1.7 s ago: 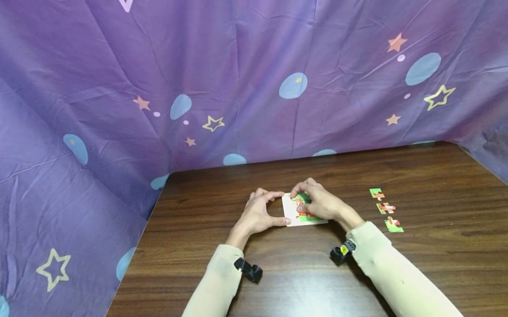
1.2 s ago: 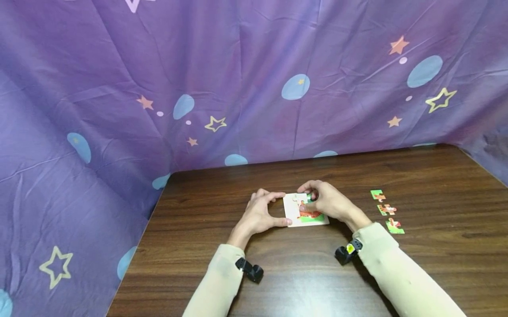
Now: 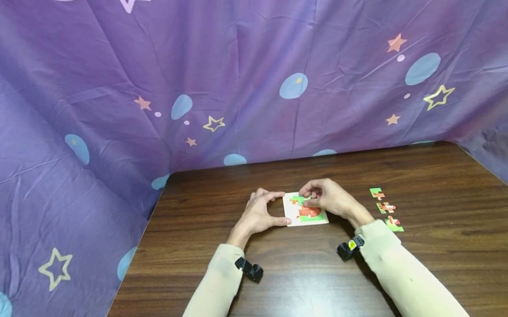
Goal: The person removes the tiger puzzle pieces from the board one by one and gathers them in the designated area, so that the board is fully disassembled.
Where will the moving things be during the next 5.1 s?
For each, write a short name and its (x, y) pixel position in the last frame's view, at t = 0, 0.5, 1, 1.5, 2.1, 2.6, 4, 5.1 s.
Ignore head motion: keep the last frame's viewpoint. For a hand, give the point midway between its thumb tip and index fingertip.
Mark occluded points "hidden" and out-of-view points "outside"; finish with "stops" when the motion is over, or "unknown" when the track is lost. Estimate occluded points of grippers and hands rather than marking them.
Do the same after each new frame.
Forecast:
green and orange edge puzzle piece: (298, 200) (298, 200) (299, 201) (301, 195) (344, 180) (360, 187) (356, 194) (356, 194)
right hand: (307, 200) (306, 201) (307, 202) (310, 196) (352, 180) (366, 187) (362, 193) (361, 189)

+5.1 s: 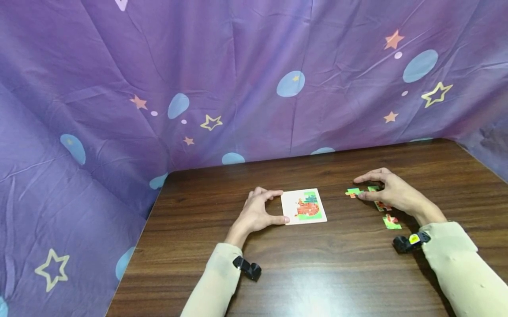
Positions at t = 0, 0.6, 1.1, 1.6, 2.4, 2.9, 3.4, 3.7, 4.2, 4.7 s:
orange cross-shaped puzzle piece: (302, 207) (302, 207) (302, 207) (302, 207) (303, 207) (304, 206) (303, 206) (303, 206) (305, 201) (327, 181)
right hand: (359, 187) (340, 164) (310, 179) (306, 198) (308, 206) (308, 205) (307, 205) (308, 204) (311, 199) (333, 181)

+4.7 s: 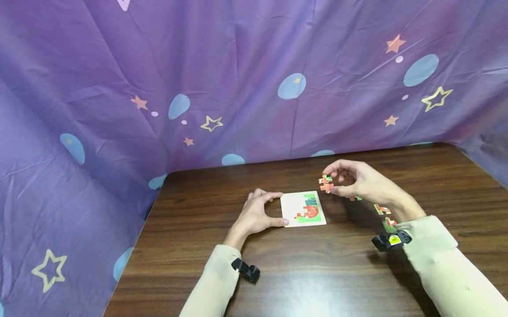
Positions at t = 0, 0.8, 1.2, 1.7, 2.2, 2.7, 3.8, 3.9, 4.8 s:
orange cross-shaped puzzle piece: (326, 183) (365, 199) (364, 209) stops
right hand: (333, 183) (371, 196) (371, 204) (369, 207) (368, 210) (369, 209) (341, 173) (336, 173) (312, 203)

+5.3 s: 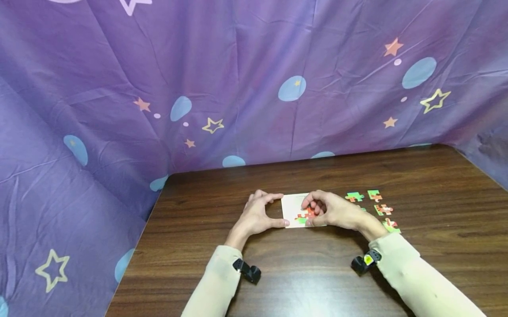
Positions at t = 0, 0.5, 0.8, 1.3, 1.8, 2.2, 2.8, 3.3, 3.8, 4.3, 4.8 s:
orange and green edge puzzle piece: (302, 219) (303, 219) (303, 219) (303, 217) (302, 218) (303, 219) (308, 210) (349, 188) (371, 205) (374, 227) (372, 230)
right hand: (311, 215) (308, 219) (308, 220) (310, 218) (309, 218) (310, 219) (315, 208) (353, 188) (374, 200) (377, 221) (375, 225)

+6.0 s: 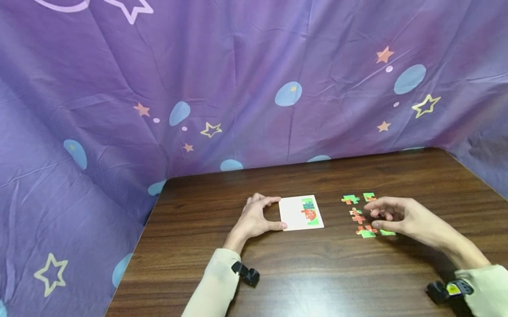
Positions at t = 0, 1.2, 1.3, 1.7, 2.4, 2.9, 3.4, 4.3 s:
right hand: (372, 215) (309, 206) (308, 208) (308, 209) (309, 208) (308, 204) (309, 204) (314, 201)

